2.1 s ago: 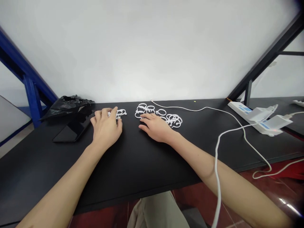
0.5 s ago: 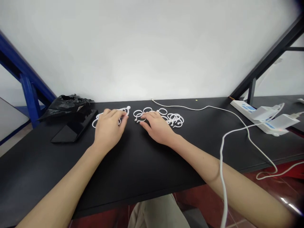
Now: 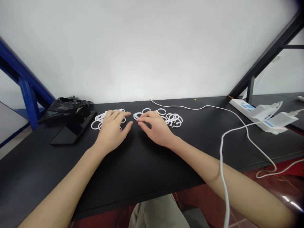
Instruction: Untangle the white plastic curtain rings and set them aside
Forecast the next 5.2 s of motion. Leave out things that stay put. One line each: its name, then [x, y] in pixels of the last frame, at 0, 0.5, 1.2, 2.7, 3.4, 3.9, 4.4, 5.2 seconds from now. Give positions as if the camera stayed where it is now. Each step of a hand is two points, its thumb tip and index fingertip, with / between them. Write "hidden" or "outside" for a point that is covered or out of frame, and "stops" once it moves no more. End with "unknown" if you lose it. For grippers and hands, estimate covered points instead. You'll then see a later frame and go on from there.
white plastic curtain ring: [137, 117] [134, 120] [137, 126] hidden hidden hidden hidden hidden
white plastic curtain ring: hidden hidden [137, 116] [132, 126] [134, 126] hidden hidden hidden
white plastic curtain ring: hidden hidden hidden hidden hidden [150, 115] [144, 127] [143, 123]
left hand: [131, 122]/[131, 115] [137, 127]/[138, 118] [141, 131]/[141, 123] [137, 131]/[136, 122] [141, 131]/[139, 120] [117, 117]/[110, 109] [142, 133]/[143, 131] [139, 125]/[141, 126]
right hand: [139, 122]/[136, 123] [135, 125]/[135, 119] [137, 122]/[138, 124] [140, 125]/[134, 123] [137, 122]/[138, 124] [147, 119]/[150, 124] [146, 114]/[144, 119] [144, 116]/[144, 119]

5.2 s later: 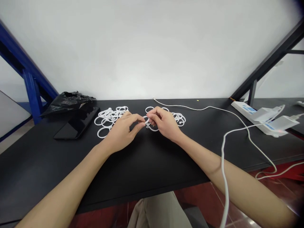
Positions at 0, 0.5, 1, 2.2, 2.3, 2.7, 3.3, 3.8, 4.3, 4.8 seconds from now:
white plastic curtain ring: [147, 121] [126, 110] hidden hidden hidden hidden hidden hidden hidden hidden
white plastic curtain ring: [153, 126] [150, 125] [144, 127] [140, 126] [140, 127] [141, 127] hidden hidden hidden hidden
white plastic curtain ring: hidden hidden hidden hidden hidden hidden [147, 112] [140, 121] [140, 123] [129, 113]
white plastic curtain ring: hidden hidden hidden hidden hidden hidden hidden [143, 115] [143, 118] [143, 128]
left hand: [143, 123]/[145, 124] [129, 115]/[129, 118] [142, 123]/[140, 114] [147, 130]/[144, 123] [147, 130]/[144, 122] [147, 131]/[144, 124] [129, 119]/[126, 111] [144, 125]/[143, 119] [139, 121]/[139, 123] [130, 113]/[128, 115]
right hand: [149, 114]/[149, 118] [143, 122]/[144, 116] [143, 120]/[144, 120] [142, 122]/[142, 122] [141, 123]/[141, 123] [142, 122]/[143, 126] [154, 118]/[150, 115] [148, 118]/[143, 112] [147, 118]/[143, 115] [145, 122]/[143, 123]

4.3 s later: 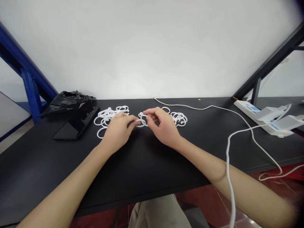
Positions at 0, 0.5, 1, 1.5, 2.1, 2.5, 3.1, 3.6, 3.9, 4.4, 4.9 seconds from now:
white plastic curtain ring: [140, 123] [129, 113] [134, 131] [138, 130] [141, 135] [131, 127] [130, 130] [132, 128] [134, 127] [133, 127] [139, 121]
white plastic curtain ring: [143, 117] [143, 128] [146, 115] [154, 126] [148, 125] [138, 120] [137, 121] [134, 119] [134, 120] [135, 120] [126, 113]
left hand: [139, 121]/[139, 123] [130, 112]/[128, 114] [135, 126]/[140, 117] [139, 126]/[144, 124] [147, 124]/[144, 131] [137, 115]/[137, 122] [141, 121]/[135, 116] [129, 126]/[132, 114] [135, 124]/[133, 114] [133, 125]/[133, 114] [135, 116]/[128, 114]
right hand: [148, 118]/[144, 114] [146, 122]/[143, 123] [149, 116]/[151, 118] [145, 118]/[143, 117] [147, 119]/[144, 117] [144, 117]/[142, 117] [143, 117]/[145, 114] [138, 131]/[139, 131] [141, 128]/[142, 130] [138, 127]/[139, 129] [142, 120]/[146, 124]

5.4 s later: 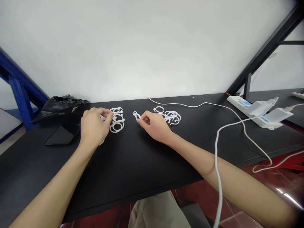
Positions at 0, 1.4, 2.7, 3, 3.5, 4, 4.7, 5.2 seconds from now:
white plastic curtain ring: [137, 117] [132, 124] hidden hidden hidden hidden hidden hidden
white plastic curtain ring: hidden hidden hidden hidden [150, 119] [134, 117] [134, 122] [128, 118]
left hand: [113, 112]/[111, 115] [137, 126]/[134, 130] [117, 121]/[113, 112] [114, 123]/[110, 112] [121, 119]/[121, 111] [131, 116]/[131, 120] [131, 119]/[134, 114] [131, 120]/[131, 110]
right hand: [138, 120]/[143, 124] [136, 120]/[134, 119] [151, 123]/[154, 118] [152, 122]/[151, 121] [152, 115]/[147, 114] [136, 123]/[135, 119] [136, 120]/[135, 122] [138, 117]/[140, 110]

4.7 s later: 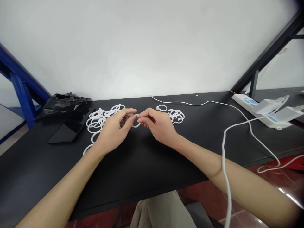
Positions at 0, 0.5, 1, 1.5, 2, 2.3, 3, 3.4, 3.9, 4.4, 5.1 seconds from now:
white plastic curtain ring: [136, 120] [130, 116] hidden hidden hidden hidden hidden hidden hidden hidden hidden
white plastic curtain ring: hidden hidden [149, 122] [141, 124] [137, 120] [139, 123] hidden hidden hidden hidden hidden
white plastic curtain ring: [162, 108] [162, 108] [162, 108] [162, 108] [162, 108] [162, 108] [160, 109] [140, 119] [135, 120] [138, 127] hidden
left hand: [134, 117]/[136, 113] [133, 118]/[133, 109] [127, 117]/[127, 108] [139, 130]/[140, 119] [139, 127]/[139, 116] [141, 129]/[142, 117] [120, 119]/[119, 107] [136, 123]/[133, 109] [139, 126]/[137, 120] [140, 130]/[139, 122] [114, 118]/[110, 108]
right hand: [138, 119]/[138, 121] [141, 116]/[143, 108] [144, 126]/[147, 117] [136, 127]/[139, 116] [143, 119]/[138, 114] [140, 117]/[139, 119] [159, 111]/[161, 108] [145, 120]/[144, 121] [136, 126]/[134, 117] [135, 125]/[137, 125] [163, 108]/[168, 106]

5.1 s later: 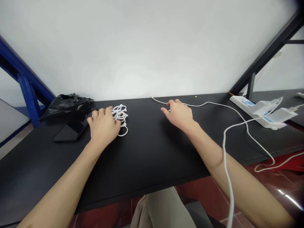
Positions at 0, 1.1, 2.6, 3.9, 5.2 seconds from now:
white plastic curtain ring: hidden [154, 119] [135, 115] [138, 123] hidden
white plastic curtain ring: hidden hidden hidden [143, 127] [140, 120]
left hand: [116, 118]/[112, 108] [133, 121]/[137, 119] [141, 120]/[140, 119] [143, 128]/[142, 117] [143, 126]/[143, 117]
right hand: [163, 108]/[168, 106] [157, 116]/[149, 113] [140, 122]/[140, 120] [141, 117]/[142, 121] [140, 116]/[140, 117]

